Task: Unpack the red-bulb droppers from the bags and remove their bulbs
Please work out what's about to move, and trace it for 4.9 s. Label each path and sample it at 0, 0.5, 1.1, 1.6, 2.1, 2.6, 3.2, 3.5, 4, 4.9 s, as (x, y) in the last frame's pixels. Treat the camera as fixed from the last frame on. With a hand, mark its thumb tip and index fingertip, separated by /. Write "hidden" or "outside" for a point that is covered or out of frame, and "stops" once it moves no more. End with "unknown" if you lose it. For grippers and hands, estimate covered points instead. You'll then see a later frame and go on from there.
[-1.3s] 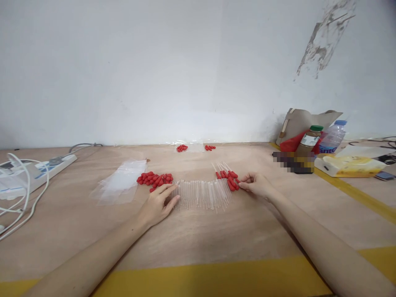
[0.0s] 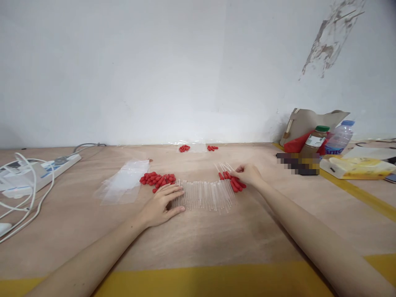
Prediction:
red rubber dropper bulb: (236, 175) (237, 173) (207, 197) (205, 204) (206, 207) (209, 209) (209, 206) (207, 207) (242, 169) (245, 178)
clear glass dropper tube: (229, 167) (229, 167) (195, 199) (193, 205) (193, 207) (195, 209) (195, 207) (194, 208) (174, 176) (180, 193)
left hand: (182, 208)/(186, 193) (179, 202)/(183, 189) (188, 202)/(193, 197) (190, 206)/(191, 206) (189, 208)/(192, 208) (189, 209)/(192, 209) (188, 207)/(190, 207) (187, 207)/(189, 207) (166, 185)/(172, 177) (186, 196)/(187, 190)
right hand: (231, 172)/(236, 175) (234, 170)/(236, 170) (210, 197)/(206, 197) (209, 203)/(207, 205) (212, 207)/(211, 209) (215, 210)/(214, 212) (209, 212)/(208, 208) (208, 205)/(208, 206) (240, 172)/(237, 167) (238, 179)/(239, 180)

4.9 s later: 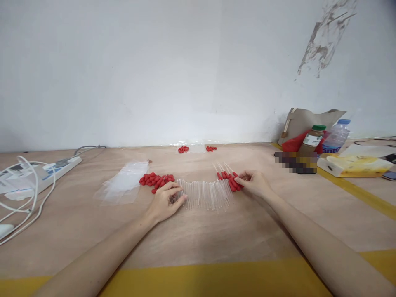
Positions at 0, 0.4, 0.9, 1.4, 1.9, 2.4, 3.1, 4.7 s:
red rubber dropper bulb: (235, 175) (235, 175) (235, 175) (207, 194) (202, 205) (242, 168) (243, 175) hidden
clear glass dropper tube: (229, 167) (229, 167) (227, 168) (189, 194) (190, 205) (169, 177) (181, 189) hidden
left hand: (185, 196)/(185, 190) (174, 189)/(178, 188) (175, 192)/(175, 195) (182, 198)/(181, 180) (186, 203)/(189, 204) (167, 184)/(172, 177) (183, 189)/(189, 182) (184, 198)/(188, 190)
right hand: (236, 178)/(238, 180) (242, 174)/(243, 177) (233, 174)/(238, 174) (212, 194)/(209, 191) (210, 202)/(208, 203) (242, 171)/(239, 167) (238, 175)/(238, 175) unknown

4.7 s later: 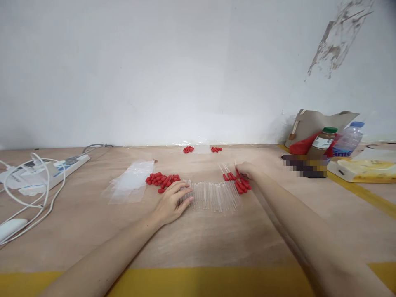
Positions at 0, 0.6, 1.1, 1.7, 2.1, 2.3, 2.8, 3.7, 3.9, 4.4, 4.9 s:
red rubber dropper bulb: hidden (225, 191) (215, 204) (214, 208) (244, 174) (254, 165) (245, 170) (242, 175) hidden hidden hidden
clear glass dropper tube: hidden (206, 186) (202, 205) (201, 208) (185, 186) (187, 181) (195, 189) hidden hidden hidden hidden
glass dropper with red bulb: (229, 172) (229, 172) (229, 172) (229, 172) (229, 172) (229, 172) (229, 172) (229, 172) (229, 172) (234, 172) (241, 157)
left hand: (191, 198)/(195, 191) (190, 197)/(190, 178) (199, 206)/(202, 204) (197, 208)/(199, 209) (180, 190)/(187, 184) (183, 185)/(190, 178) (198, 196)/(201, 190) (203, 212)/(204, 186) (204, 210)/(203, 185) (197, 198)/(197, 183) (195, 194)/(198, 183)

